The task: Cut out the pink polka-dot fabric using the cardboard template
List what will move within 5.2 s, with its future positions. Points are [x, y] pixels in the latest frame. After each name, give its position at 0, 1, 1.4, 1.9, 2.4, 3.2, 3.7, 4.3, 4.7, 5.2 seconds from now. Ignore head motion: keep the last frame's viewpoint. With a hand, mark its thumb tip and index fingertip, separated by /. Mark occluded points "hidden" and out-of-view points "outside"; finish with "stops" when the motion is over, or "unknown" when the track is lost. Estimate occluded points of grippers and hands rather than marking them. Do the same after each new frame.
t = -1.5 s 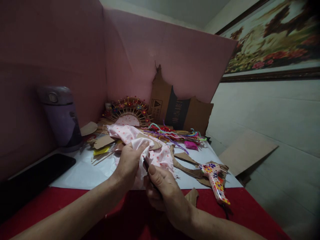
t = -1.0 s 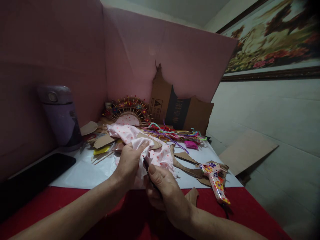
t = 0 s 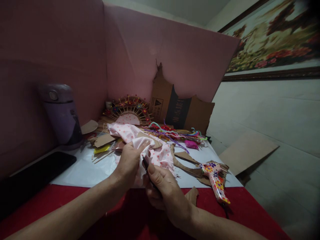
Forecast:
left hand: [153, 140]/[148, 148] [152, 141]/[149, 147] [153, 142]/[149, 148] [158, 146]/[153, 150] unknown

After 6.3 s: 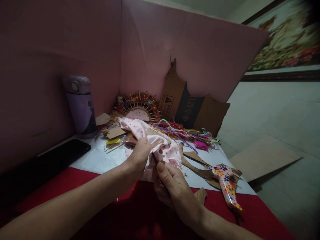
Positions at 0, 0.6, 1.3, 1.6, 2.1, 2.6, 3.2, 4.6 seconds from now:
black thread snips: [158, 165] [158, 164] [162, 164] [166, 168] [166, 167] [169, 165] [171, 164] [171, 163]
left hand: [167, 141]/[163, 146] [167, 141]/[162, 146] [161, 133]/[155, 136] [154, 129]/[149, 129] [155, 128]/[149, 130] [158, 130]/[152, 133] [159, 132]/[154, 136] [161, 131]/[154, 139]
right hand: [158, 162]/[155, 177] [158, 162]/[156, 177] [162, 156]/[159, 175] [169, 151]/[159, 169] [170, 150]/[159, 168] [172, 148]/[163, 168] [174, 147]/[165, 166] [173, 148]/[168, 166]

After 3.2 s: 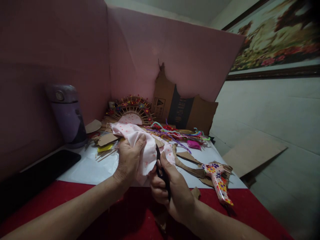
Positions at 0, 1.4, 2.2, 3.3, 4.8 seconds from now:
black thread snips: [161, 168] [161, 167] [162, 166] [152, 170] [152, 170]
left hand: [148, 136]/[144, 140] [150, 136]/[144, 144] [152, 137]/[147, 144] [156, 140]/[150, 147] [154, 139]/[150, 146]
right hand: [163, 150]/[156, 171] [163, 152]/[158, 170] [162, 153]/[160, 172] [153, 162]/[152, 183] [152, 163]/[152, 183]

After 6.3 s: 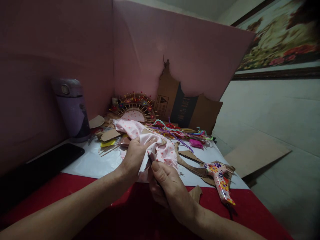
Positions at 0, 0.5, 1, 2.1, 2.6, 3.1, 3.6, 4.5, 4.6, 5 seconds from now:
black thread snips: [153, 165] [153, 164] [153, 165] [154, 168] [160, 164] [170, 152] [171, 149] [159, 163] [159, 163] [161, 162]
right hand: [153, 161]/[154, 178] [153, 161]/[153, 178] [153, 161]/[153, 178] [147, 172]/[147, 185] [156, 163]/[154, 185] [176, 139]/[163, 151] [159, 148]/[166, 155] [160, 149]/[154, 168] stops

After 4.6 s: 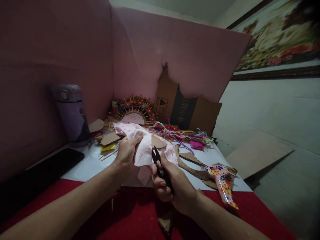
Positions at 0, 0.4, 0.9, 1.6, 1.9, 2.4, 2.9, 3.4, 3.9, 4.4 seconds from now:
black thread snips: [160, 167] [162, 166] [162, 167] [164, 166] [165, 165] [165, 165] [164, 166] [165, 166] [166, 165] [167, 164]
left hand: [147, 132]/[144, 135] [150, 134]/[145, 138] [151, 135]/[146, 141] [152, 136]/[146, 141] [153, 136]/[147, 142] [152, 136]/[146, 141] [153, 137]/[147, 143] [153, 138]/[148, 143] [154, 139]/[149, 146] [154, 139]/[150, 146]
right hand: [161, 152]/[155, 172] [162, 152]/[156, 171] [162, 152]/[156, 171] [165, 151]/[159, 169] [164, 151]/[162, 169] [166, 150]/[162, 170] [163, 152]/[162, 174] [165, 152]/[163, 175] [167, 151]/[162, 170] [169, 151]/[164, 169]

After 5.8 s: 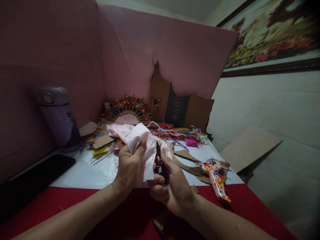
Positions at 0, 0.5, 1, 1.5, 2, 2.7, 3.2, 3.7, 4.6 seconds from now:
left hand: [149, 141]/[146, 145] [148, 140]/[144, 145] [147, 140]/[144, 146] [150, 141]/[145, 147] [151, 142]/[147, 147] [154, 143]/[148, 149] [156, 145]/[148, 152] [155, 145]/[150, 149] [154, 145]/[150, 149]
right hand: [162, 150]/[156, 167] [162, 149]/[157, 166] [161, 150]/[157, 165] [163, 149]/[157, 164] [163, 148]/[158, 164] [164, 146]/[158, 163] stops

